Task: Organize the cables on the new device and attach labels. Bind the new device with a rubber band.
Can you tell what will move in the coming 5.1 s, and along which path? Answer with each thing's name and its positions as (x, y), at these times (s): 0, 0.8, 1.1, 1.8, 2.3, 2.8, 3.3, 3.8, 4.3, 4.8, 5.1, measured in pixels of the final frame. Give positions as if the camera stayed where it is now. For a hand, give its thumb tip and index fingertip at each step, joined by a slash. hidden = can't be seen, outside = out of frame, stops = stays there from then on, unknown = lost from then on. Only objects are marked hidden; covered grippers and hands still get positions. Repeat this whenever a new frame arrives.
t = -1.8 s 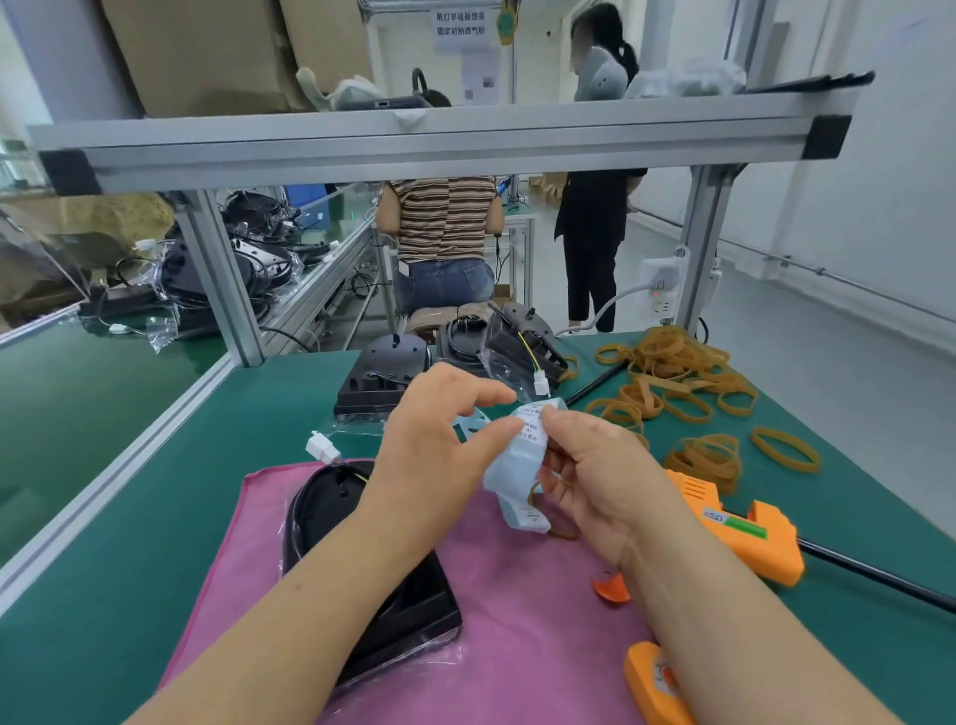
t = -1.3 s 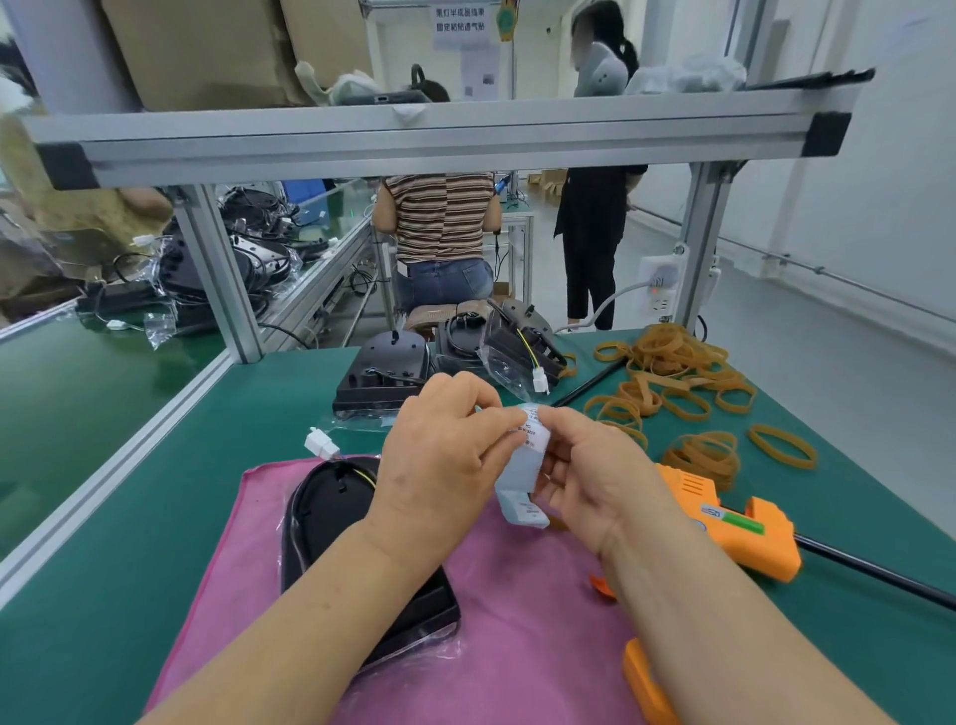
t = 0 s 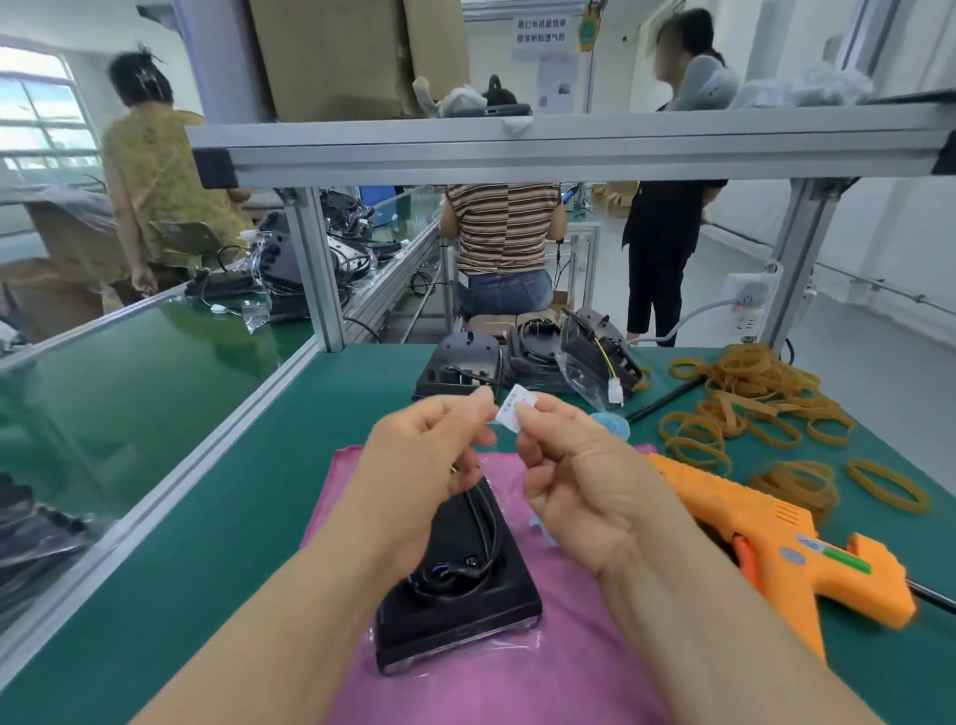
black and red tail light in plastic bag: (453, 565) (453, 565) (453, 565) (453, 565) (453, 565) (453, 565) (453, 565) (453, 565) (452, 548) (461, 557) (475, 500)
small white label: (515, 408) (432, 477) (432, 488) (433, 494) (435, 496) (435, 496) (435, 496) (435, 496) (440, 491) (460, 508) (476, 464)
tan rubber band: hidden hidden hidden hidden hidden (692, 409) (477, 474) (408, 470) (359, 467) (360, 445) (343, 431)
left hand: (506, 395)/(507, 424) (431, 475)/(412, 476) (431, 482)/(408, 482) (446, 473)/(422, 477) (435, 491)/(430, 479) (398, 447)/(387, 439) (493, 414)/(469, 449) (311, 477)/(331, 472) (378, 449)/(378, 490) (382, 436)/(400, 419) (386, 426)/(395, 368)
right hand: (505, 417)/(523, 400) (468, 485)/(466, 460) (475, 496)/(466, 467) (468, 502)/(462, 481) (675, 399)/(660, 415) (690, 406)/(692, 409) (471, 452)/(471, 444) (459, 431)/(489, 479) (466, 476)/(485, 466) (489, 496)/(473, 436) (511, 451)/(499, 324)

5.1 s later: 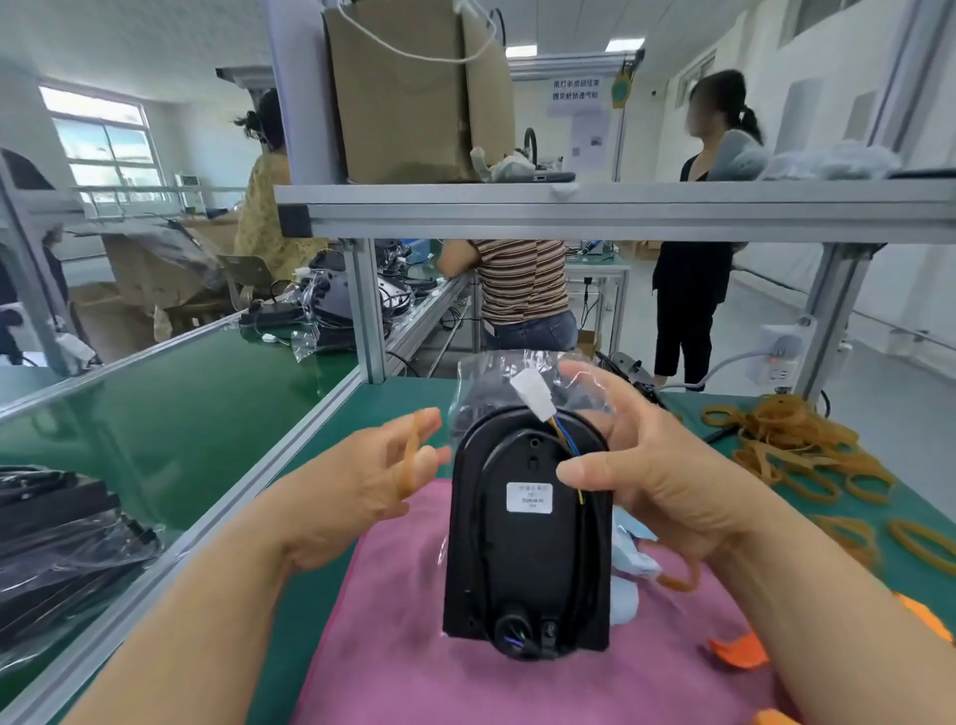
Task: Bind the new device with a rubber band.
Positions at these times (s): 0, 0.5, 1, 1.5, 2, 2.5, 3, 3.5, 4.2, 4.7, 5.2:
black and red tail light in plastic bag: (529, 531) (520, 532) (517, 539) (505, 544) (505, 542) (503, 536) (521, 536) (527, 534) (518, 529) (516, 529) (515, 515)
small white label: (529, 498) (513, 516) (507, 521) (508, 527) (506, 522) (506, 516) (518, 517) (522, 514) (516, 510) (515, 508) (515, 484)
tan rubber band: (409, 460) (463, 462) (509, 474) (496, 449) (494, 447) (516, 409) (587, 438) (563, 486) (517, 477) (514, 475) (496, 449)
left hand: (458, 459)/(450, 405) (518, 509)/(485, 394) (546, 485)/(517, 395) (548, 485)/(523, 403) (542, 475)/(528, 438) (538, 458)/(507, 380) (550, 461)/(521, 464) (545, 459)/(537, 428) (431, 369)/(488, 388) (372, 423)/(424, 438) (412, 526)/(463, 474)
right hand: (561, 488)/(548, 370) (525, 524)/(502, 434) (520, 530)/(493, 440) (484, 357)/(513, 417) (464, 392)/(496, 445) (471, 351)/(486, 367) (606, 408)/(620, 410) (575, 470)/(590, 478) (515, 506)/(520, 410) (513, 504)/(512, 426) (532, 453)/(528, 404)

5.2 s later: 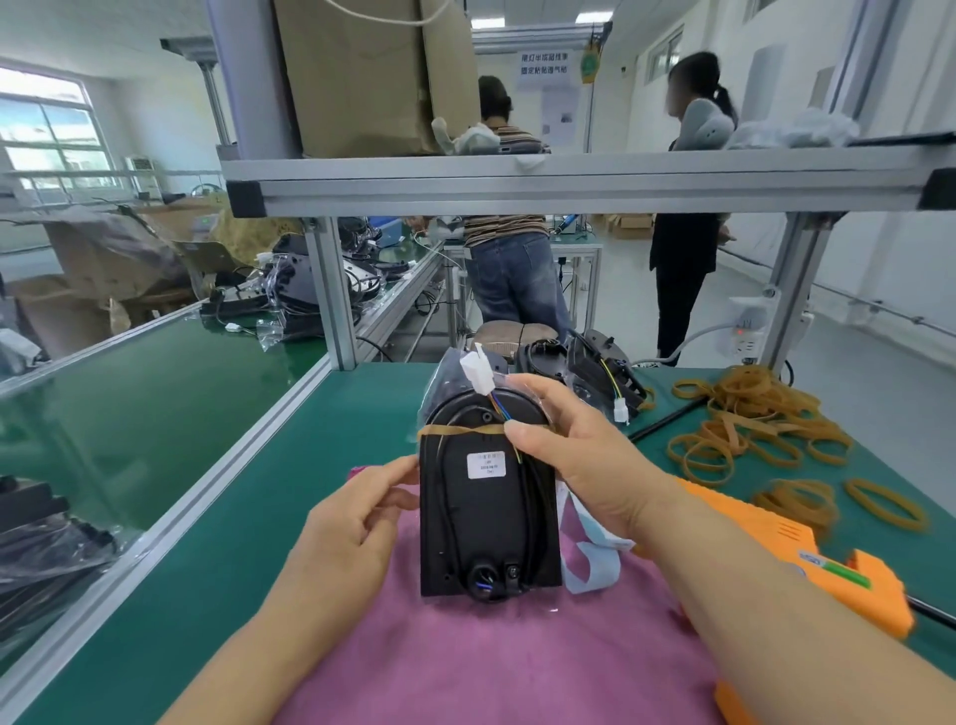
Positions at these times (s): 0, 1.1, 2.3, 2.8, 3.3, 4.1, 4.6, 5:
black and red tail light in plastic bag: (487, 496) (466, 575) (486, 588) (486, 584) (507, 524) (480, 525) (483, 526) (476, 520)
tan rubber band: (466, 431) (467, 598) (490, 613) (489, 649) (520, 620) (486, 616) stops
tan rubber band: hidden (652, 531) (372, 444) (350, 450) (365, 451) (416, 441) (420, 447) (422, 438)
left hand: (383, 513)/(433, 458) (456, 502)/(467, 543) (360, 417)/(385, 433) (355, 465)/(369, 430) (384, 413)/(436, 422) (458, 465)/(454, 395) (454, 475)/(471, 426) (451, 472)/(466, 442)
right hand: (502, 433)/(498, 383) (648, 514)/(645, 512) (497, 452)/(534, 486) (498, 479)/(502, 487) (516, 427)/(513, 422) (489, 459)/(495, 429) (417, 411)/(403, 412) (428, 402)/(425, 405)

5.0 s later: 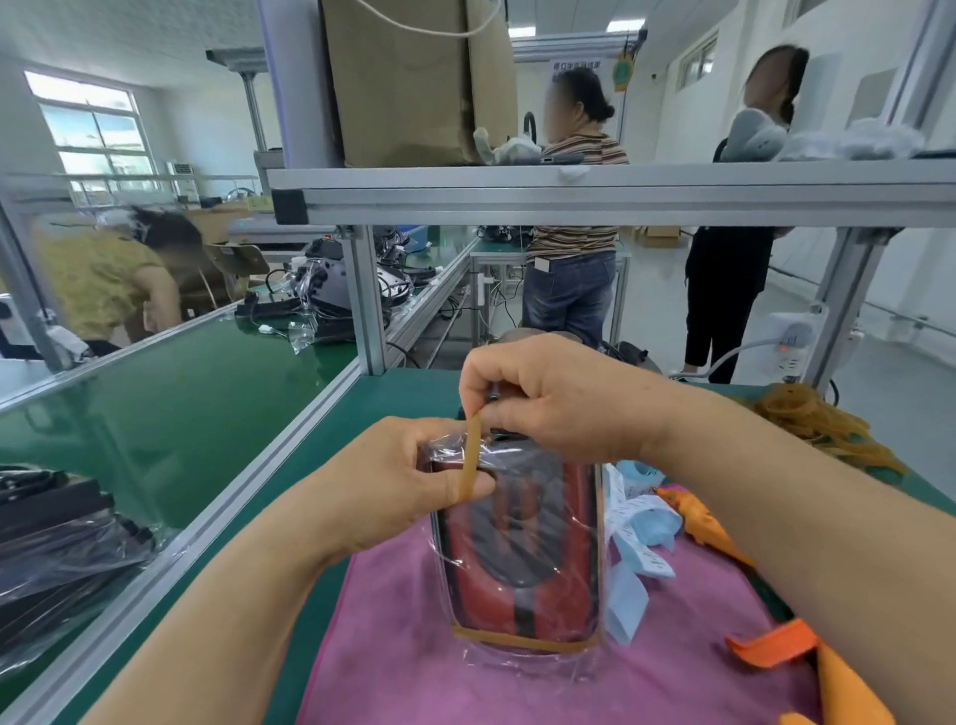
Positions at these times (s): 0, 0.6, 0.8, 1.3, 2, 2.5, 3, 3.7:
black and red tail light in plastic bag: (520, 541) (547, 546) (546, 544) (545, 542) (546, 547) (535, 541) (522, 452) (543, 553)
tan rubber band: (524, 641) (545, 643) (545, 640) (551, 640) (550, 644) (537, 636) (561, 550) (539, 480)
tan rubber band: (471, 456) (575, 456) (571, 492) (568, 494) (541, 497) (533, 486) (538, 467) (545, 554)
left hand: (492, 489)/(508, 458) (523, 482)/(539, 447) (521, 485)/(540, 439) (523, 490)/(527, 445) (523, 486)/(522, 441) (435, 463)/(460, 449) (479, 478)/(481, 381) (512, 678)/(503, 576)
right hand: (472, 417)/(470, 419) (625, 394)/(670, 448) (655, 466)/(662, 501) (616, 488)/(651, 513) (561, 496)/(571, 421) (532, 514)/(544, 465) (536, 486)/(524, 377) (701, 586)/(695, 564)

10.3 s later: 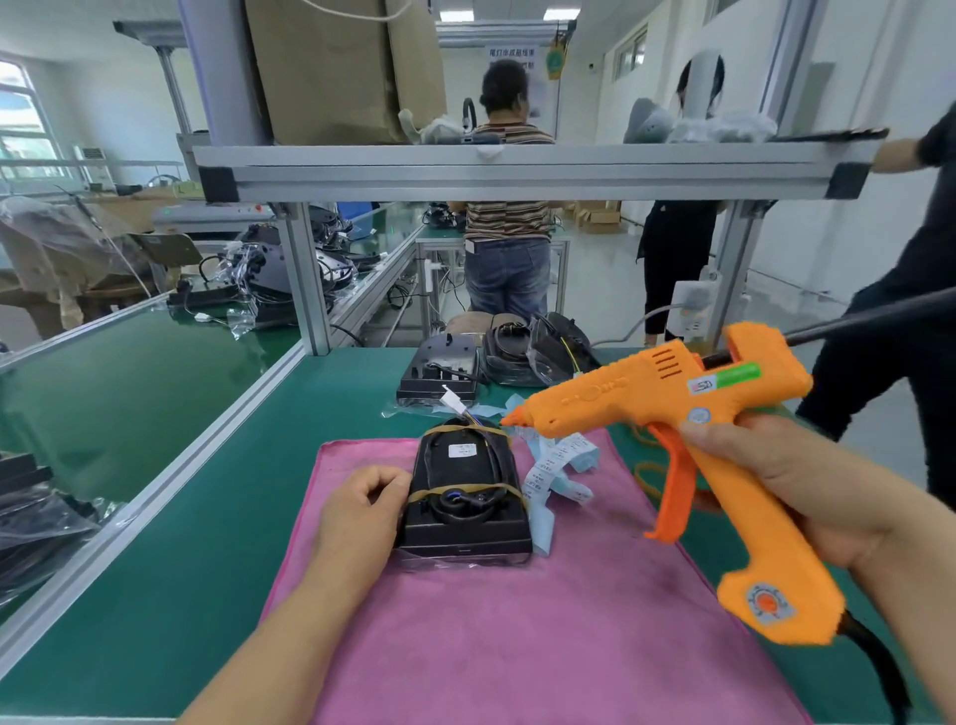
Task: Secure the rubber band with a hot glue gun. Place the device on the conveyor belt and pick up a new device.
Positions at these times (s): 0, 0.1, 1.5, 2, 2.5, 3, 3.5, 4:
black and red tail light in plastic bag: (465, 493) (465, 493) (470, 489) (262, 529) outside hidden outside outside
small white label: (462, 450) (462, 450) (470, 449) (247, 480) outside outside outside hidden
tan rubber band: (465, 429) (465, 429) (471, 424) (244, 452) outside hidden outside hidden
tan rubber band: (465, 489) (465, 489) (462, 489) (250, 524) outside outside outside hidden
orange hot glue gun: hidden (723, 431) (699, 480) hidden hidden hidden hidden hidden
left hand: (405, 482)/(412, 493) (405, 482)/(414, 490) (443, 452)/(431, 494) unknown

